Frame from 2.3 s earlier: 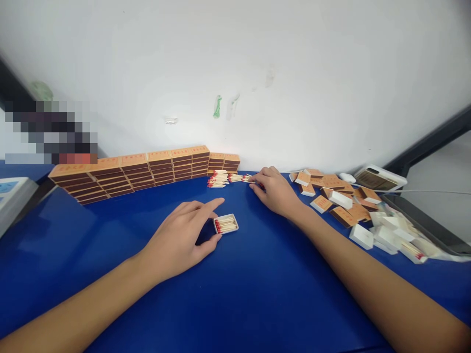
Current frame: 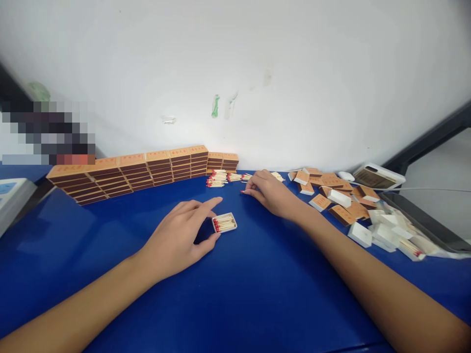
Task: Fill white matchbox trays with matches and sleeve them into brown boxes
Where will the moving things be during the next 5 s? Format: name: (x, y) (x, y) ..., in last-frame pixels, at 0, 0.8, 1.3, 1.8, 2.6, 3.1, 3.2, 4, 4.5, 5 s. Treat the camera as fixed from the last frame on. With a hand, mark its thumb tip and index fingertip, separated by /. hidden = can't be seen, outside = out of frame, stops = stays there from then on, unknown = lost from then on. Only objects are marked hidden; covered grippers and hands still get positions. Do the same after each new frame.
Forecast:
red-tipped match: (246, 191) (225, 216) hidden hidden hidden hidden hidden hidden hidden hidden
red-tipped match: hidden hidden hidden hidden (246, 185) (234, 197) (227, 210) (222, 216) hidden hidden
right hand: (245, 191)/(248, 194) (228, 214)/(231, 217) (227, 216)/(231, 219) (250, 184)/(247, 183) (248, 184)/(249, 186) (238, 194)/(238, 199) (232, 204)/(232, 209) (229, 213)/(227, 219) (230, 218)/(222, 223) (230, 218)/(220, 224)

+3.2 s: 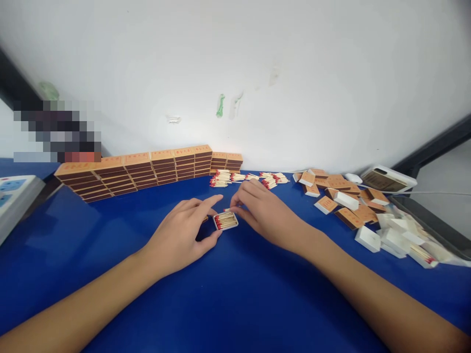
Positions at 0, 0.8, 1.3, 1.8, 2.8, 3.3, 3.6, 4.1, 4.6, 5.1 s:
white matchbox tray: (226, 221) (226, 221) (225, 221) (225, 221) (225, 220) (223, 219) (224, 214) (226, 224) (225, 214) (225, 207)
brown matchbox sleeve: hidden hidden hidden hidden hidden (202, 218) (202, 218) (197, 221) (203, 217) (207, 210)
left hand: (217, 229)/(224, 197) (217, 229)/(225, 197) (216, 228)/(224, 196) (217, 229)/(224, 196) (217, 229)/(223, 197) (216, 227)/(222, 191) (192, 229)/(176, 213) (197, 230)/(201, 214) (205, 231)/(204, 215) (209, 222)/(208, 203)
right hand: (235, 204)/(235, 209) (232, 213)/(230, 219) (233, 218)/(225, 223) (233, 218)/(223, 223) (241, 214)/(226, 224) (236, 219)/(223, 209) (232, 223)/(225, 211) (234, 232)/(223, 217) (231, 224)/(225, 209) (227, 215)/(225, 204)

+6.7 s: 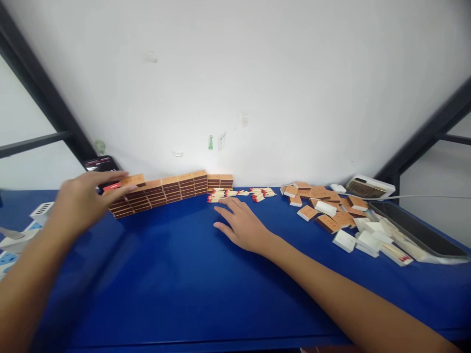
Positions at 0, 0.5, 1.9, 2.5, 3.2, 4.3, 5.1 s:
brown matchbox sleeve: (132, 181) hidden (112, 191) stops
white matchbox tray: (325, 208) (325, 208) (325, 208) (239, 217) (228, 228) (229, 228) (228, 224)
right hand: (216, 224)/(214, 209) (216, 224)/(215, 211) (318, 201)/(328, 199) (244, 222)/(239, 214) (245, 195)/(242, 190) (243, 208)/(240, 207) (245, 209)/(243, 211)

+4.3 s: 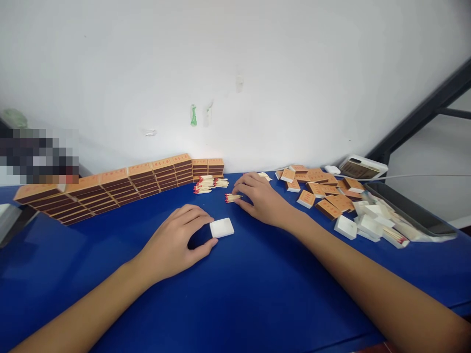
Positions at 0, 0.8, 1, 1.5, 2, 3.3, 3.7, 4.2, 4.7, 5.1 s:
white matchbox tray: (222, 228) (220, 224) (220, 224) (220, 225) (216, 220) stops
red-tipped match: (233, 200) (233, 202) (233, 202) (233, 203) (222, 212) (219, 229) stops
left hand: (215, 238)/(217, 223) (212, 234)/(217, 221) (212, 234)/(217, 221) (213, 235)/(217, 222) (210, 230)/(214, 218) stops
right hand: (236, 199)/(232, 198) (239, 200)/(236, 203) (238, 201)/(238, 205) (238, 200)/(238, 204) (227, 210)/(228, 213) (236, 199)/(234, 202) (235, 202)/(230, 203) (235, 200)/(236, 202) stops

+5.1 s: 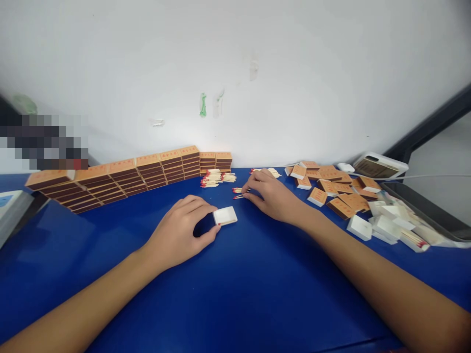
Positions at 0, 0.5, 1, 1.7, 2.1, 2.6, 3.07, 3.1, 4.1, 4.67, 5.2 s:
small bunch of red-tipped matches: (239, 197) (240, 196) (240, 196) (241, 196) (239, 198) (233, 198) (226, 214) (226, 214) hidden hidden hidden
right hand: (245, 193)/(242, 196) (249, 191)/(250, 197) (255, 193)/(250, 198) (252, 194)/(247, 197) (243, 195)/(244, 198) (240, 196)/(240, 199) (231, 207)/(231, 214) (230, 207)/(231, 214) (247, 191)/(242, 194) (247, 192)/(244, 195) (247, 195)/(240, 197)

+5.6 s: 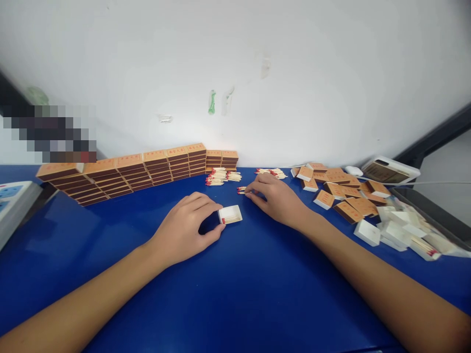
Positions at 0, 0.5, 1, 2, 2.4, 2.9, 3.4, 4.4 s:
small bunch of red-tipped matches: (243, 192) (238, 199) (229, 215) hidden hidden hidden hidden hidden
small bunch of red-tipped matches: (242, 188) (242, 188) (242, 188) (243, 189) (242, 192) (237, 196) (228, 212) hidden
right hand: (249, 193)/(245, 194) (243, 199)/(245, 201) (232, 210)/(234, 214) (251, 191)/(243, 190) (247, 191)/(246, 192) (243, 194)/(242, 197) (232, 206)/(234, 209) (249, 188)/(245, 190)

